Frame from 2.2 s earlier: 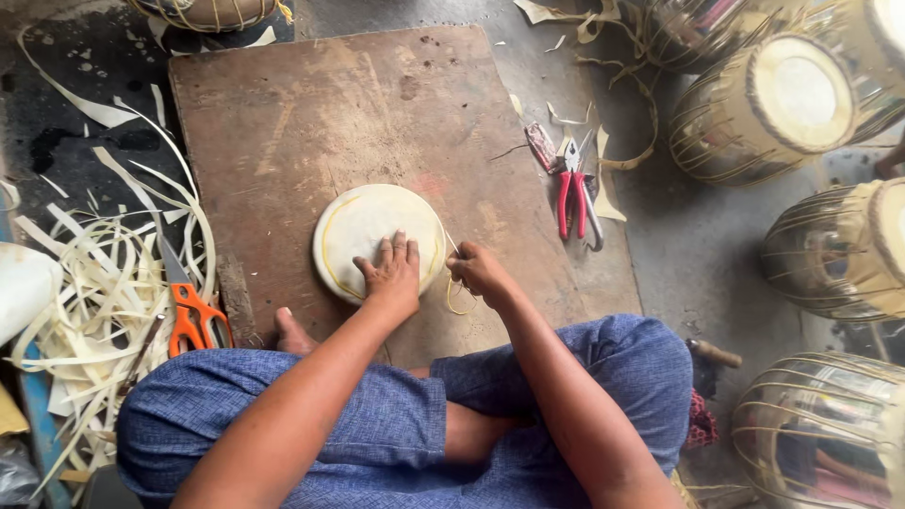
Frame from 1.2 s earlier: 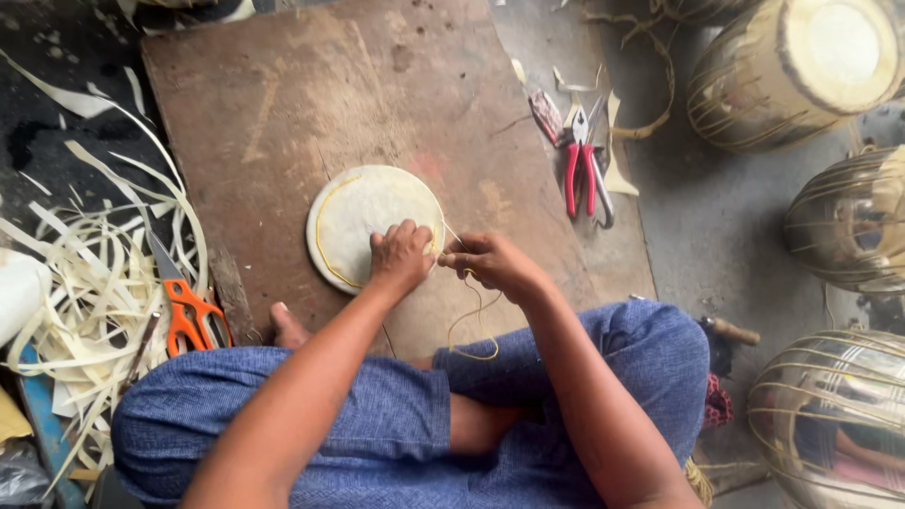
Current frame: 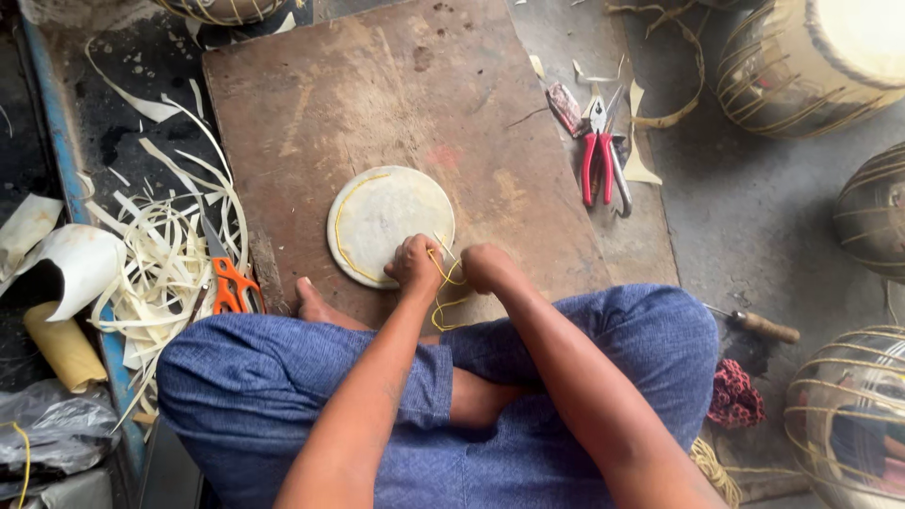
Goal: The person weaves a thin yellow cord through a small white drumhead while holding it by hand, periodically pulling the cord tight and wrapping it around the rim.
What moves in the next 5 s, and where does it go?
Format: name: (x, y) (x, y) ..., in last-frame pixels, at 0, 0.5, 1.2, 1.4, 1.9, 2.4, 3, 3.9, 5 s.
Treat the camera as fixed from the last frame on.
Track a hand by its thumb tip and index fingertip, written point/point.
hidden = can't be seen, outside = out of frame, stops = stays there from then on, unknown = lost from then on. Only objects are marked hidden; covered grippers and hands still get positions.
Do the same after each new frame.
thin yellow cord: (444, 284) (450, 296) (542, 217) (499, 228) (451, 311) (461, 281) (464, 286) (447, 289) (487, 256)
long metal needle: (445, 249) (433, 237) (625, 169) (700, 143) hidden hidden hidden (441, 232) (498, 183)
left hand: (436, 250)/(433, 250) (437, 262)/(443, 262) (433, 270)/(438, 271) (431, 264)/(433, 264) (438, 264)/(437, 263) (446, 256)/(441, 254) (447, 251)/(443, 250) (451, 256)/(443, 254) (439, 255)/(436, 259)
right hand: (472, 273)/(469, 267) (442, 252)/(458, 244) (668, 183)/(674, 184) (679, 187)/(693, 173) (457, 263)/(464, 261) (465, 267)/(455, 272) (495, 268)/(489, 270) (447, 242)/(459, 237) (519, 203)/(511, 199)

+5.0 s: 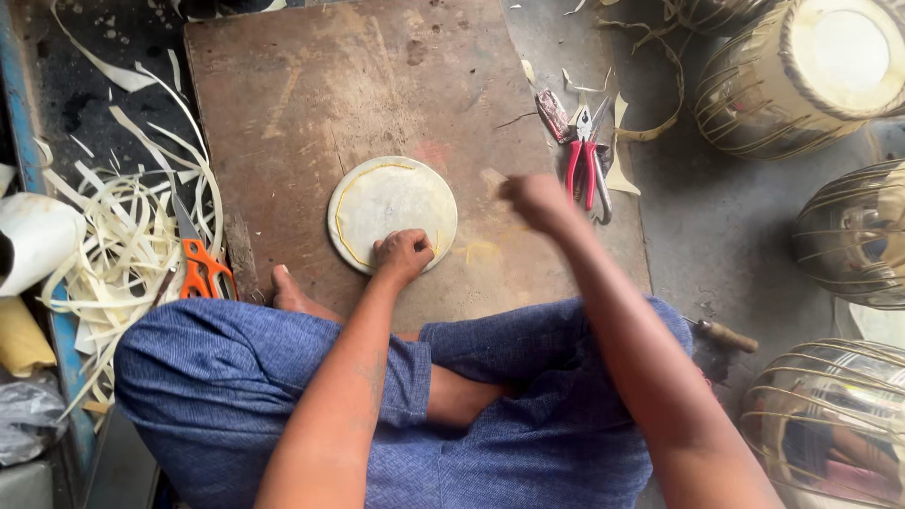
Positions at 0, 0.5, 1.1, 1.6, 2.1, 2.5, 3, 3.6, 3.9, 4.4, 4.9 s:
small round white drumhead: (392, 216) (389, 216) (389, 211) (384, 212) (388, 226) (402, 242) (438, 242) (417, 249) (420, 248) (433, 253) (450, 252)
thin yellow cord: (477, 250) (440, 274) (445, 245) (470, 233) (478, 210) (431, 209) (440, 281) (403, 277) (395, 277) (398, 304) (430, 288)
long metal needle: (493, 178) (440, 217) (462, 187) (461, 196) (474, 160) (496, 181) (471, 206) (442, 236) (437, 232) (451, 237) (457, 211)
left hand: (427, 247)/(424, 251) (429, 252)/(423, 252) (431, 252)/(420, 251) (435, 238)/(429, 203) (403, 175)/(387, 160) (370, 199)/(384, 173) (430, 211)/(434, 186) (414, 214)/(422, 194) (415, 215)/(421, 197) (428, 225)/(426, 214) (447, 243)/(444, 230)
right hand: (512, 200)/(505, 195) (449, 241)/(448, 246) (481, 204)/(479, 206) (475, 216)/(467, 221) (482, 196)/(473, 192) (510, 210)/(501, 194) (485, 239)/(476, 230) (459, 270)/(456, 263) (450, 263)/(447, 257) (459, 260)/(453, 256) (462, 249)/(464, 251)

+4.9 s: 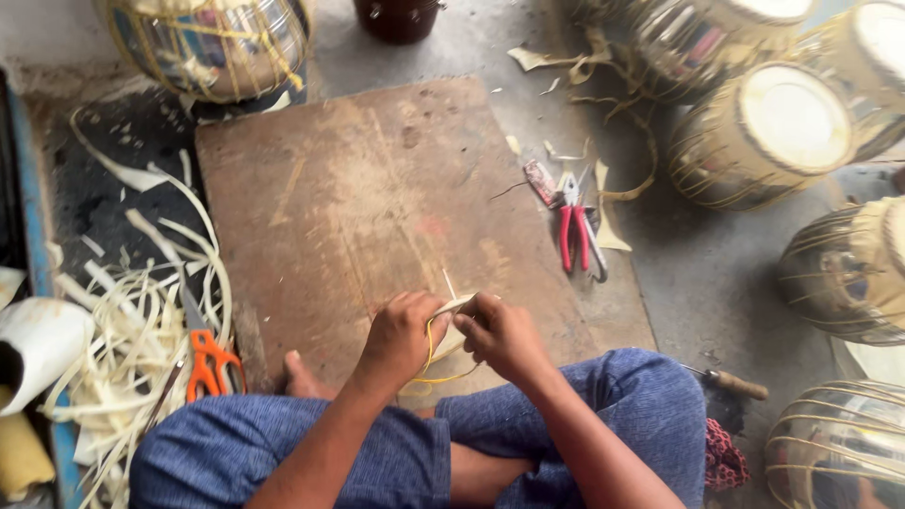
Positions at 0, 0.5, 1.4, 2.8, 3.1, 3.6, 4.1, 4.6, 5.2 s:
small round white drumhead: (445, 325) (460, 340) (450, 351) (443, 342) (439, 349) (410, 372) stops
thin yellow cord: (428, 362) (435, 372) (436, 355) (464, 361) (464, 347) (450, 366) (470, 373) (462, 370) (459, 372)
long metal needle: (450, 286) (459, 286) (457, 310) (464, 292) (463, 288) (484, 312) (453, 410) stops
left hand: (442, 316)/(439, 304) (460, 334)/(459, 321) (432, 331)/(446, 337) (448, 341)/(446, 324) (450, 350)/(450, 326) (392, 407)/(405, 390) (389, 414)/(427, 394) (398, 407)/(429, 403) (394, 416)/(425, 407)
right hand: (457, 321)/(459, 323) (486, 304)/(495, 302) (461, 341)/(457, 329) (467, 310)/(468, 304) (461, 313)/(460, 307) (507, 334)/(496, 319) (483, 410)/(466, 403) stops

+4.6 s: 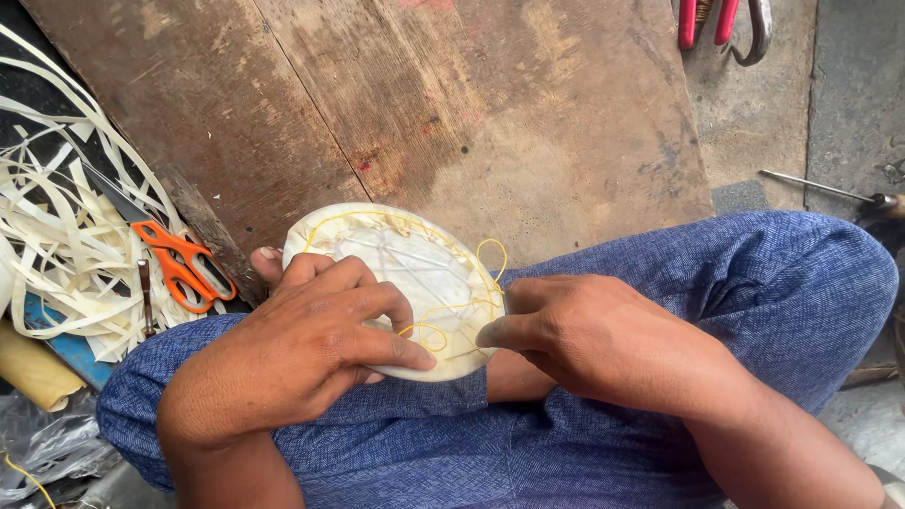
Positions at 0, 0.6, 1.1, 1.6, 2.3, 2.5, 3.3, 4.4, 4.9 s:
small round white drumhead: (393, 291) (391, 296) (391, 292) (410, 319) (380, 280) (373, 285) (374, 303) (260, 178) (323, 188)
thin yellow cord: (478, 294) (475, 294) (482, 266) (452, 286) (447, 220) (445, 230) (494, 346) (324, 201) (423, 207)
long metal needle: (464, 353) (463, 354) (463, 351) (475, 317) (492, 271) (496, 259) (448, 297) (538, 353) hidden
left hand: (379, 374)/(425, 367) (377, 381)/(421, 366) (378, 379)/(424, 363) (413, 296)/(448, 316) (413, 243)/(431, 221) (428, 254)/(429, 251) (430, 283)/(419, 255) (183, 121)/(157, 122) (298, 161)/(259, 138)
right hand: (524, 355)/(485, 336) (523, 354)/(489, 338) (516, 348)/(477, 334) (507, 282)/(480, 300) (527, 258)/(501, 250) (514, 260)/(495, 251) (508, 244)/(486, 240) (516, 341)/(483, 301) (529, 245)/(500, 222)

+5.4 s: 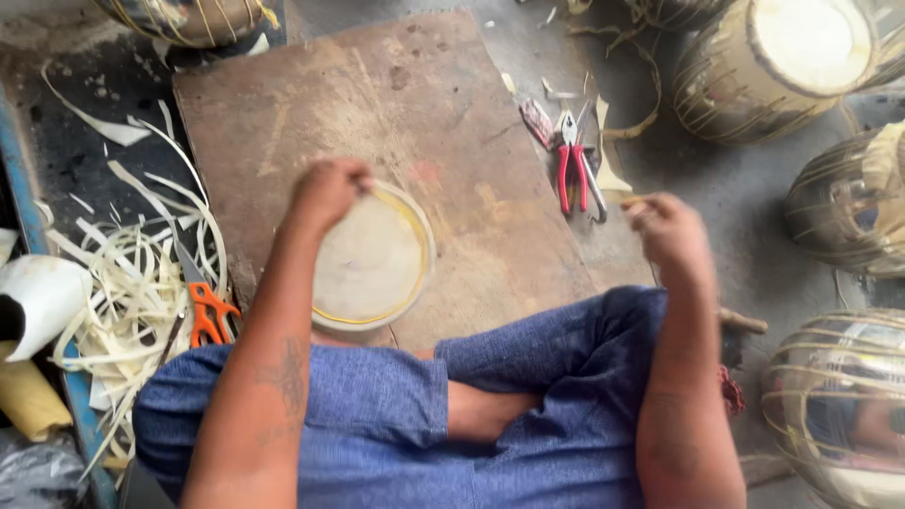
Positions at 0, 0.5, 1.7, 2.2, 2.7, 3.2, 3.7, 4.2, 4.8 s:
small round white drumhead: (365, 256) (383, 234) (375, 237) (361, 232) (366, 225) (369, 229) (375, 230) (379, 234) (376, 238)
thin yellow cord: (495, 221) (466, 268) (424, 280) (442, 274) (435, 278) (426, 291) (427, 285) (436, 273) (443, 247)
long metal needle: hidden hidden hidden hidden (429, 260) (423, 260) (406, 243) (423, 224) (446, 199)
left hand: (370, 183)/(364, 185) (390, 159)/(391, 138) (414, 285)/(414, 234) (405, 256)/(405, 252) (408, 258)/(407, 252) (408, 262)/(408, 257) (412, 274)/(412, 266) (414, 275)/(412, 270) (412, 278)/(410, 274)
right hand: (632, 212)/(631, 202) (475, 244)/(477, 239) (437, 275)/(432, 280) (448, 262)/(446, 260) (446, 274)/(445, 272) (452, 287)/(453, 289) (421, 246)/(426, 246) (458, 263)/(458, 259) (458, 220)/(462, 215)

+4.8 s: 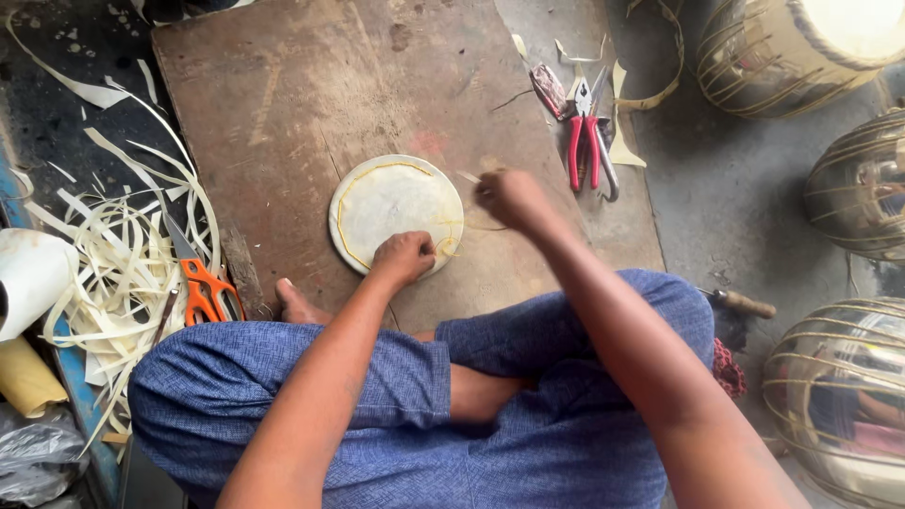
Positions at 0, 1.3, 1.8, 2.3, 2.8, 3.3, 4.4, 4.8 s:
small round white drumhead: (396, 216) (398, 211) (418, 197) (425, 212) (392, 215) (392, 213) (406, 224) (402, 222)
thin yellow cord: (464, 226) (484, 215) (368, 157) (472, 233) (440, 249) (460, 240) (464, 264) (456, 249)
long metal needle: (468, 177) hidden hidden hidden hidden (457, 236) hidden hidden
left hand: (432, 258)/(429, 254) (433, 259)/(429, 253) (454, 239)/(455, 233) (455, 248)/(455, 243) (432, 250)/(432, 247) (436, 240)/(429, 239) (443, 262)/(443, 262) (434, 258)/(429, 258)
right hand: (479, 198)/(484, 194) (521, 182)/(524, 180) unknown

